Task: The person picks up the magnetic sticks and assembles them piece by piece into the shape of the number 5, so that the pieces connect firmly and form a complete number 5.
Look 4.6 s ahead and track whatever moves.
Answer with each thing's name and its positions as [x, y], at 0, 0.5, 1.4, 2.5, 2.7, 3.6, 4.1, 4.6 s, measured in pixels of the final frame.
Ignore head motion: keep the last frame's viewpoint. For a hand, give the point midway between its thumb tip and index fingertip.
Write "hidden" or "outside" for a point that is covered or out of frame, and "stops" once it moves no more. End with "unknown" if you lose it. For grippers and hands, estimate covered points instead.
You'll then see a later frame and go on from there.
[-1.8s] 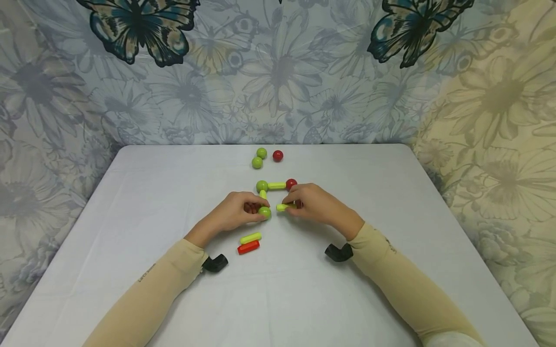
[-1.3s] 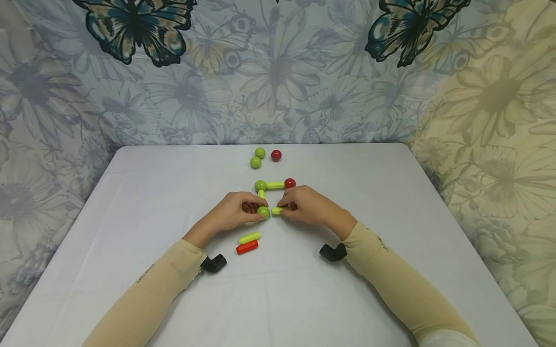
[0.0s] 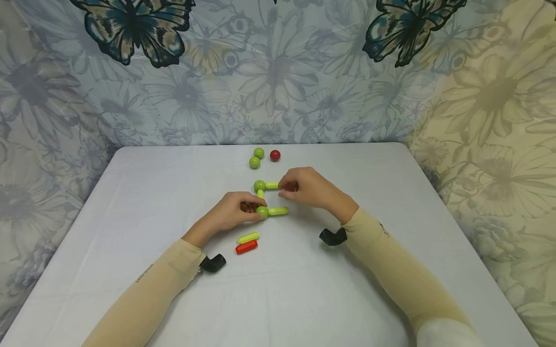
green magnetic ball: [255, 163] [255, 163] [255, 163] [259, 166] [261, 163] [286, 174] [295, 188] [298, 199]
right hand: [287, 194] [275, 161] [263, 159] [265, 166] [267, 163] [292, 175] [303, 188] [305, 200]

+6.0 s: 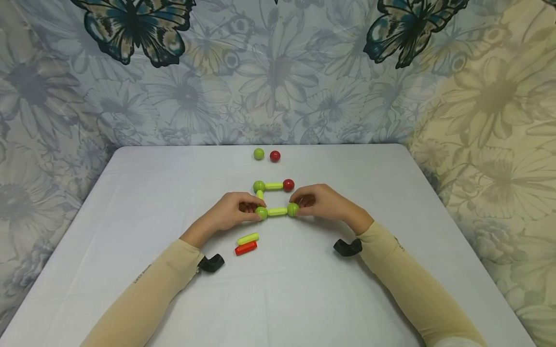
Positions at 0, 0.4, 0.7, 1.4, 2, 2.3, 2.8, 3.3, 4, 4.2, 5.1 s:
yellow-green magnetic stick: [248, 238] [248, 238] [248, 238] [248, 238] [250, 239] [253, 237] [275, 223] [294, 224] stops

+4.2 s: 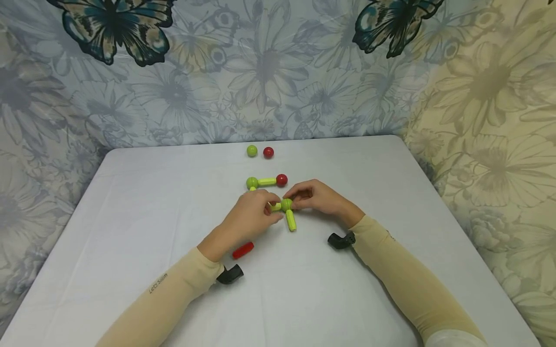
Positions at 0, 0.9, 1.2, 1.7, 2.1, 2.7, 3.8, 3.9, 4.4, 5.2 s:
green magnetic ball: [252, 151] [252, 151] [252, 151] [251, 156] [251, 159] [260, 168] [283, 222] [285, 226] [289, 237] [294, 236]
left hand: [289, 211] [257, 147] [260, 150] [257, 154] [259, 157] [269, 168] [291, 224] [293, 228] [299, 238] [305, 237]

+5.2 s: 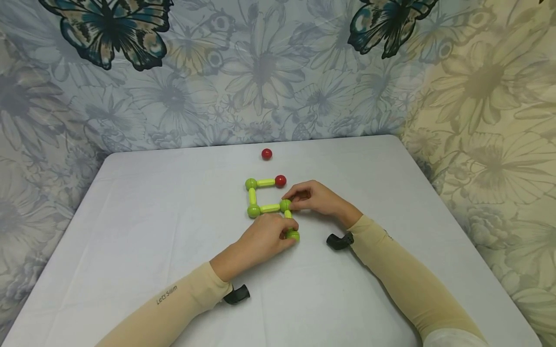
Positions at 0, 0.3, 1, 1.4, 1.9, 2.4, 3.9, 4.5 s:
red magnetic stick: [243, 252] [243, 252] [243, 252] [243, 252] [251, 242] [266, 239] [275, 239] [275, 239]
left hand: [304, 237] [304, 237] [255, 240] [250, 256] [256, 246] [271, 243] [281, 243] [282, 242]
right hand: [293, 204] [293, 204] [303, 204] [302, 235] [300, 238] stops

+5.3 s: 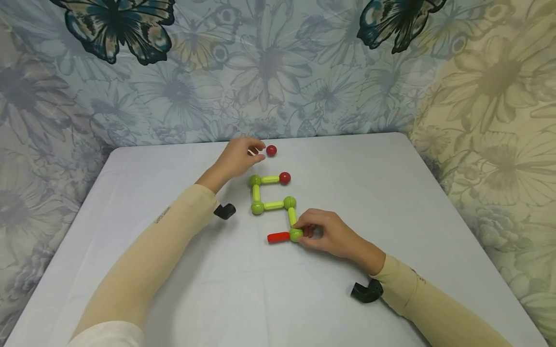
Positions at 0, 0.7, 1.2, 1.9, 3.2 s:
red magnetic ball: [271, 150] [271, 150] [270, 153] [252, 177] [260, 237]
left hand: [272, 153] [278, 148] [278, 153] [261, 177] [268, 241]

